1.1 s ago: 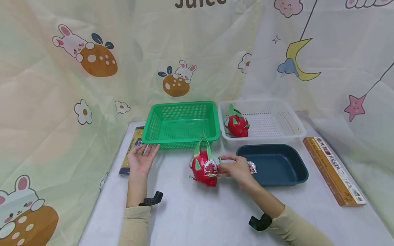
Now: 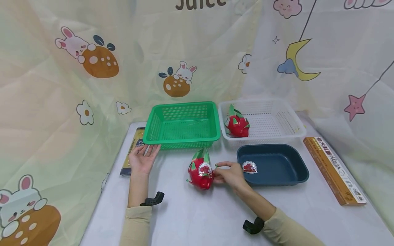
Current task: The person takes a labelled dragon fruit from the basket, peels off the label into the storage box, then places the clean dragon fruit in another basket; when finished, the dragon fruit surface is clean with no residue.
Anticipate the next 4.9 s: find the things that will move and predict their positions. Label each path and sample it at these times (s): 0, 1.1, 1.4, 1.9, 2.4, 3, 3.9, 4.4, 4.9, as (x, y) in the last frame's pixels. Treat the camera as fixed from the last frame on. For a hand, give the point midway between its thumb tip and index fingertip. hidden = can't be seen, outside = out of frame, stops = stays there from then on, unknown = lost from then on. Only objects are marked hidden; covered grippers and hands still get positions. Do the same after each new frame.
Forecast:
red and white fruit label: (205, 170) (199, 169) (199, 169) (199, 169) (201, 170) (201, 172) (200, 172) (200, 171) (205, 159)
left hand: (145, 144) (176, 151) (182, 151) (189, 155) (190, 155) stops
right hand: (217, 168) (214, 161) (214, 156) (206, 158) (206, 159) (206, 163) (206, 166) (205, 165) (211, 154)

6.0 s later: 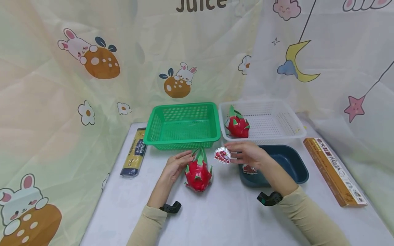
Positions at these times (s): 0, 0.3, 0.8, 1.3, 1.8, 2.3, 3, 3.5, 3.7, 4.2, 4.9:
red and white fruit label: (222, 155) (229, 152) (247, 152) (259, 155) (262, 160) (265, 167) stops
right hand: (228, 147) (234, 145) (250, 143) (261, 146) (265, 152) (267, 159) (269, 159) (271, 158) (271, 154) (262, 143) (237, 147)

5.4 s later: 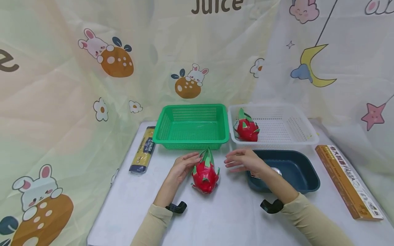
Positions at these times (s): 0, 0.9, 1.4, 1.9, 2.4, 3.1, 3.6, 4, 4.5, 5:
red dragon fruit: (205, 176) (205, 176) (205, 177) (207, 178) (213, 180) (227, 176) (238, 160) (249, 146) (260, 132) (267, 126)
left hand: (200, 156) (200, 156) (200, 156) (198, 155) (196, 153) (203, 149) (207, 144) (214, 142) (227, 144) (236, 143)
right hand: (229, 158) (218, 168) (219, 167) (220, 167) (227, 168) (243, 164) (257, 149) (266, 137) (278, 126) (283, 120)

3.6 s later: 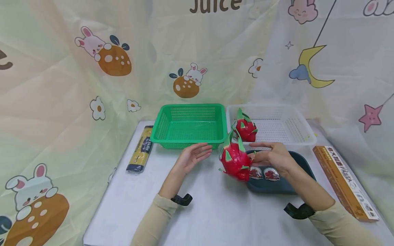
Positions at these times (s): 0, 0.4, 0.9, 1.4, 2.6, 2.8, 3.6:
red dragon fruit: (236, 161) (247, 146) (258, 133) (265, 126) (272, 129) (271, 130) (268, 132)
left hand: (205, 144) (212, 142) (225, 144) (234, 143) stops
right hand: (254, 150) (264, 138) (276, 126) (281, 121) (287, 122) (288, 121) (283, 126)

